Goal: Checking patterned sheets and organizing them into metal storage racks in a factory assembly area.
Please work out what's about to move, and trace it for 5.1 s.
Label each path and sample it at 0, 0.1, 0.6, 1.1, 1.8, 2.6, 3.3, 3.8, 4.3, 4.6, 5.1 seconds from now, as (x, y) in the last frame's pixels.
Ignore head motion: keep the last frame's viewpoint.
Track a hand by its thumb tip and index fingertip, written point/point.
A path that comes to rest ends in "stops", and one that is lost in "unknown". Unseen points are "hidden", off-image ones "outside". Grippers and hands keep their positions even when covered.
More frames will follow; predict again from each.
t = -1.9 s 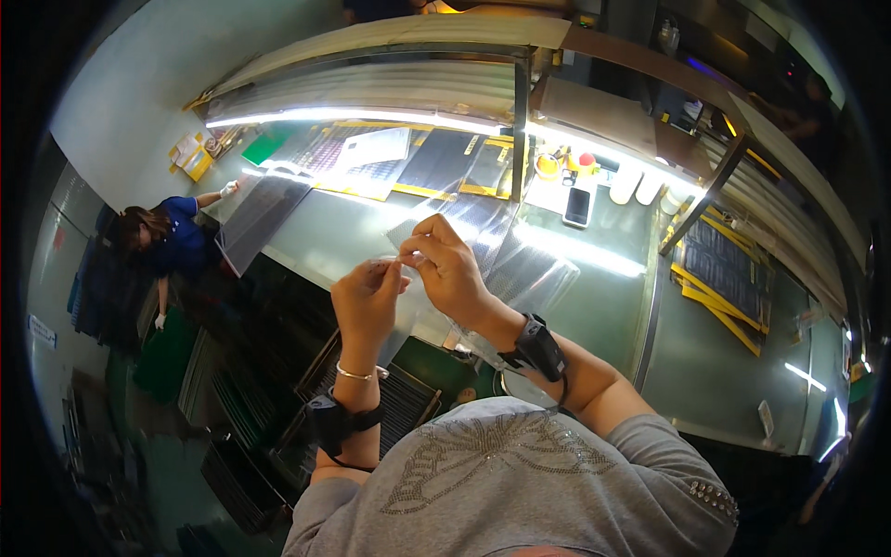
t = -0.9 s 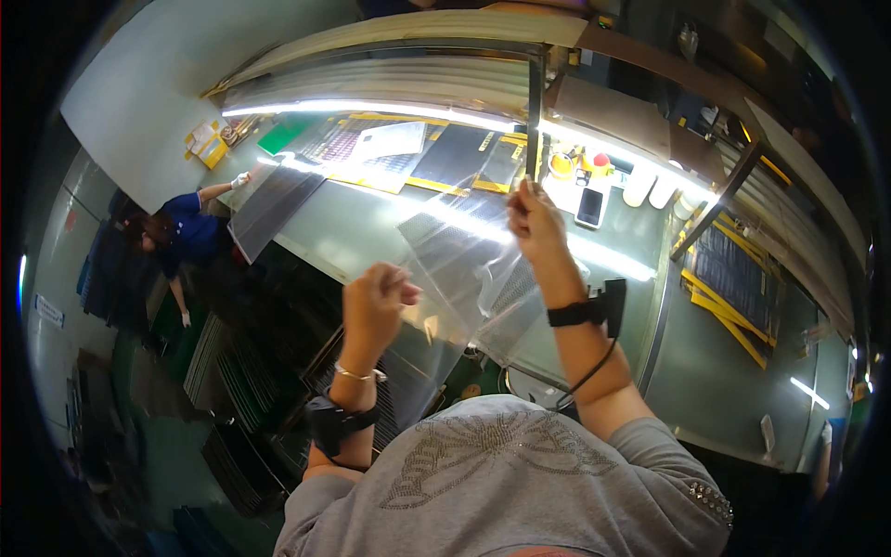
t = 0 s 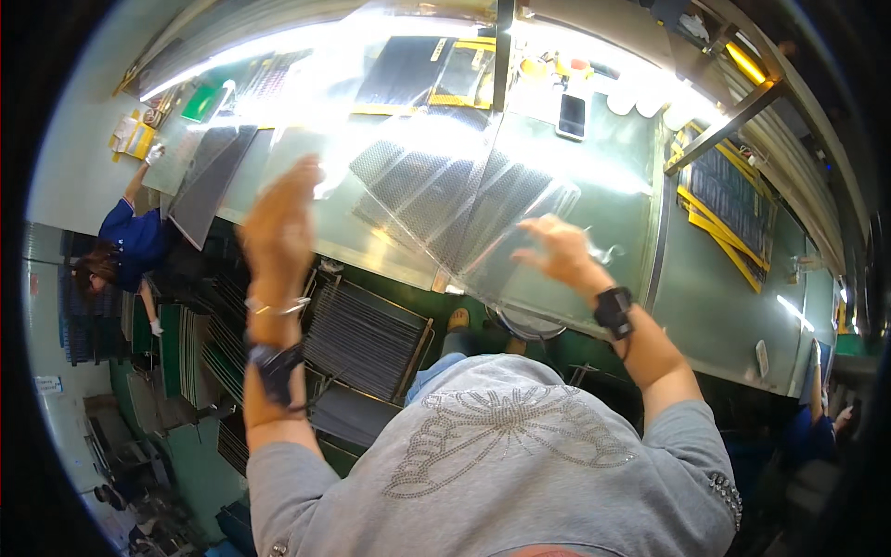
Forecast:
clear sheet with fine dark pattern: (508, 223) (508, 223) (488, 201) (450, 221) (521, 193) (655, 291) (659, 325) (653, 231) (609, 168) (582, 136) (678, 265)
clear tape strip: (601, 253) (576, 273) (553, 261) hidden hidden hidden hidden hidden hidden hidden hidden
clear tape strip: hidden hidden hidden hidden hidden hidden (693, 221) (742, 353) (644, 308) (627, 272) hidden
left hand: (301, 185)/(313, 168) (373, 195)/(384, 183) (421, 246)/(427, 224) (435, 208)/(438, 205) (499, 185)/(503, 190) (594, 206)/(592, 198) (654, 220)/(646, 222) (511, 60)/(516, 55) unknown
right hand: (536, 245)/(532, 225) (498, 274)/(492, 250) (469, 268)/(456, 250) (495, 209)/(501, 185) (539, 171)/(539, 157) (616, 213)/(639, 190) (739, 211)/(730, 216) (779, 375)/(778, 374) (701, 272)/(684, 250) (671, 210)/(657, 203) (750, 177)/(746, 168)

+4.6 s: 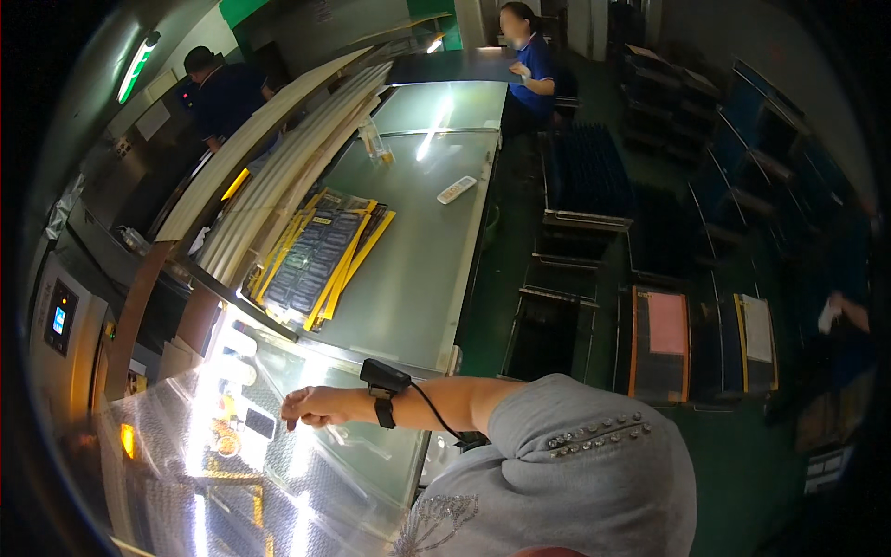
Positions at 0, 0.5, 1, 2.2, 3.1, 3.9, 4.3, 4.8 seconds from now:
clear sheet with fine dark pattern: (251, 466) (275, 476) (310, 454) (316, 456) (337, 443) outside outside outside
clear tape strip: hidden hidden hidden hidden (223, 378) (443, 204) (383, 369) (378, 549)
left hand: outside (199, 490)/(186, 480) (202, 440)/(208, 435) (213, 417)/(215, 409) (230, 420)/(243, 419) unknown
right hand: (283, 409)/(283, 415) (205, 424)/(202, 425) (212, 430)/(206, 426) (202, 409)/(202, 399) (208, 370)/(207, 365) (380, 218)/(375, 220) (343, 313)/(339, 331) (337, 533)/(344, 539)

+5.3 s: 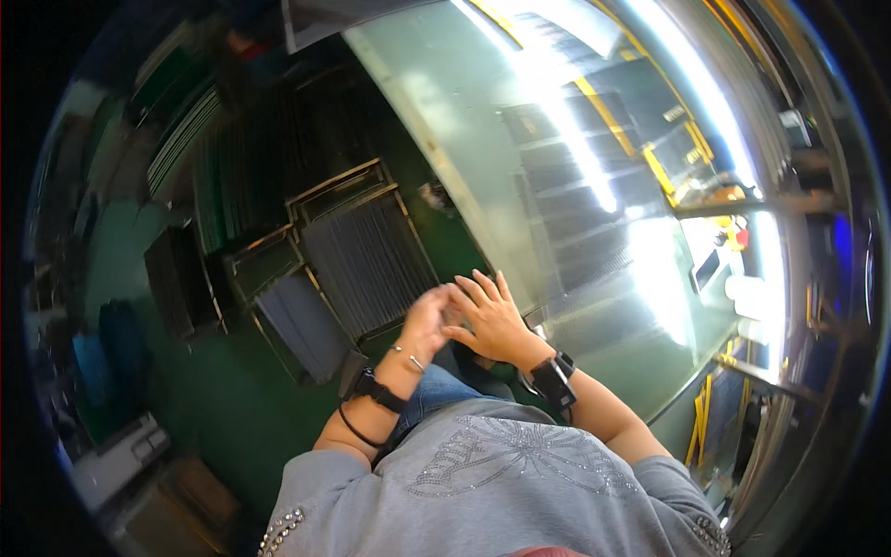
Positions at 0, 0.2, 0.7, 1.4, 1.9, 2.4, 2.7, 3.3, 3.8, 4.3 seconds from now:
clear sheet with fine dark pattern: (613, 272) (613, 272) (613, 272) (613, 272) (613, 272) (613, 272) (613, 272) (594, 273) (579, 325) (577, 333)
clear sheet with fine dark pattern: (578, 195) (578, 195) (578, 195) (551, 172) (549, 156) (558, 165) (602, 249) (571, 280) (572, 335) (573, 347)
clear tape strip: (430, 252) (392, 224) hidden hidden hidden hidden hidden hidden hidden hidden
left hand: (444, 286)/(454, 284) (371, 207)/(379, 199) (468, 140)/(444, 111) unknown
right hand: (450, 327)/(455, 287) (535, 282)/(552, 250) (587, 281)/(609, 266) (620, 219)/(632, 231) (611, 196)/(610, 197) (618, 183)/(612, 184) (630, 312)/(618, 313) (580, 356)/(582, 356) (590, 401)/(589, 392) (600, 406)/(617, 413)

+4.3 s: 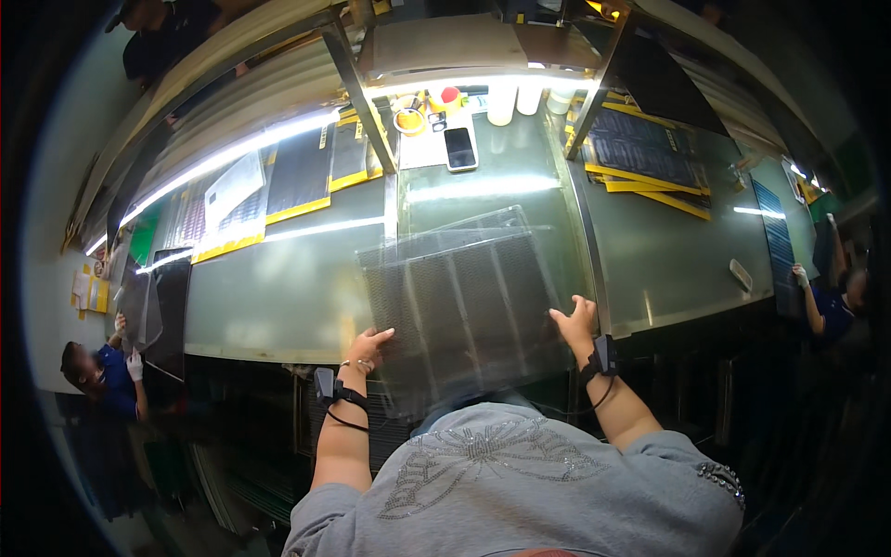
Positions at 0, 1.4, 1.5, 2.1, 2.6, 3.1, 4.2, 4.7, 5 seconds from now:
clear sheet with fine dark pattern: (459, 309) (474, 275) (470, 264) (463, 251) (443, 249) (425, 195) (501, 264) (564, 285) (554, 273)
clear sheet with fine dark pattern: (466, 320) (477, 280) (472, 270) (457, 252) (442, 252) (413, 193) (480, 251) (535, 264) (522, 254)
left hand: (388, 328)/(388, 331) (389, 301)/(392, 297) (379, 292)/(383, 286) (357, 256)/(356, 250) (366, 277)/(368, 274) (324, 235)/(331, 233) (384, 248)/(379, 259) (322, 202)/(323, 204) (318, 239)/(312, 242)
right hand: (552, 311)/(574, 294) (576, 276)/(569, 272) (588, 264)/(581, 256) (585, 257)/(576, 250) (557, 257)/(549, 254) (567, 201)/(557, 197) (573, 259)/(568, 249) (631, 299)/(627, 287) (625, 289)/(616, 287)

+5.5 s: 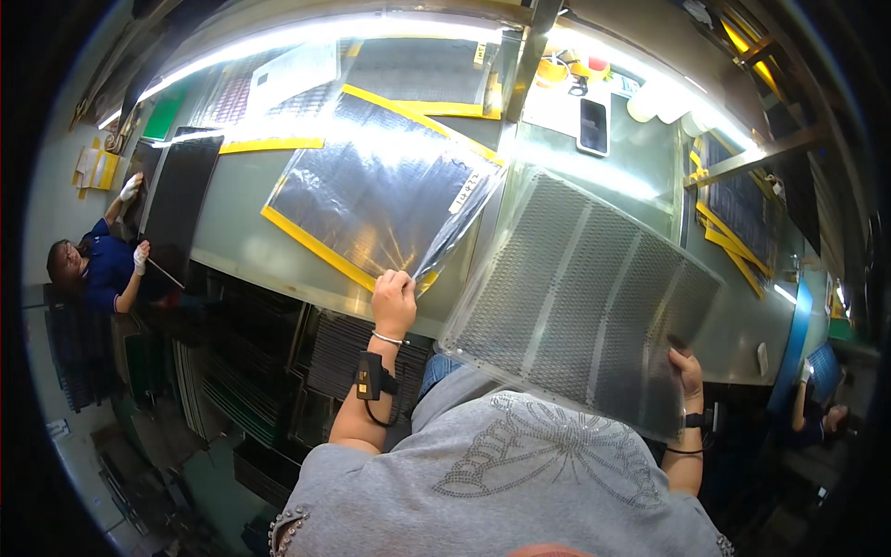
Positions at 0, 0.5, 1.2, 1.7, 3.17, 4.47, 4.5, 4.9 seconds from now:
clear sheet with fine dark pattern: (582, 299) (537, 339) (553, 300) (553, 300) (540, 293) hidden hidden hidden
clear sheet with fine dark pattern: (582, 299) (537, 339) (553, 300) (553, 300) (540, 293) hidden hidden hidden
yellow-edged plastic sleeve: (383, 188) (397, 211) (405, 232) (409, 232) (397, 218) (405, 206) (397, 196) (386, 99)
left hand: (413, 281)/(408, 285) (405, 291)/(399, 295) (393, 301)/(386, 304) (396, 306)/(390, 306) (404, 315)/(404, 313) (492, 239)/(490, 237) (494, 234)/(492, 231) (420, 97)/(420, 95)
right hand: (674, 348)/(665, 340) (631, 353)/(622, 342) (648, 321)/(640, 311) (646, 322)/(638, 315) (625, 324)/(620, 314) (495, 279)/(498, 260) (490, 274)/(490, 254) (439, 138)/(441, 114)

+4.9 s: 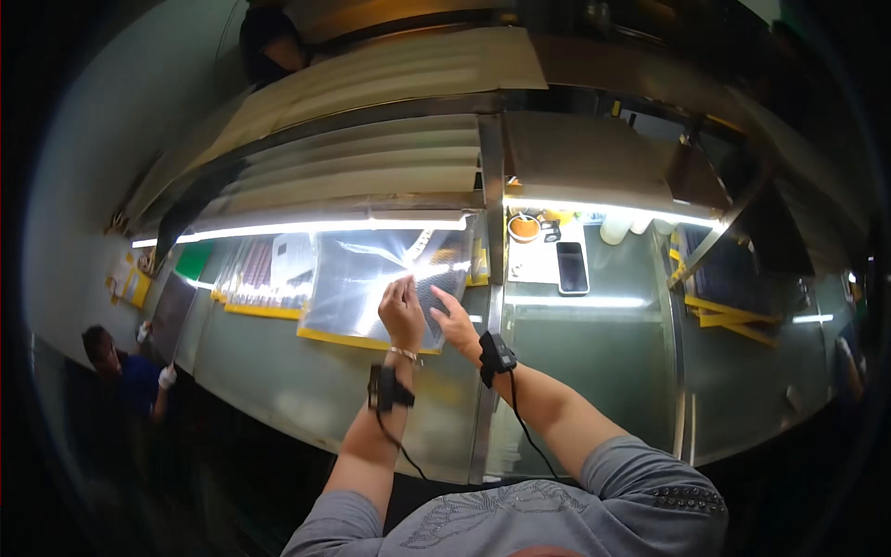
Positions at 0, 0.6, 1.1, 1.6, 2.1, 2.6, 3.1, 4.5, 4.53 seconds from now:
yellow-edged plastic sleeve: (383, 285) (384, 279) (408, 271) stops
blue board: (717, 153) (717, 153) (805, 338) (655, 417) (631, 434) (594, 428) (583, 408) (586, 445) (587, 444)
black grid-patterned film: hidden hidden (773, 317) (637, 403) (630, 430) (759, 358) (709, 390) (742, 431) (742, 431)
left hand: (410, 281)/(411, 279) (446, 251)/(443, 247) (551, 398)/(553, 389) (594, 447)/(606, 453) (571, 471)/(600, 476) (542, 482)/(544, 473) (525, 492)/(526, 476) (508, 499)/(549, 479) (513, 497)/(550, 480)
right hand: (435, 310)/(433, 288) (782, 295)/(760, 291) (750, 392)/(756, 383) (617, 506)/(627, 502) (604, 509)/(607, 505) (798, 439)/(796, 432) (745, 451)/(738, 455) (568, 533)/(567, 526) (573, 527)/(573, 522)

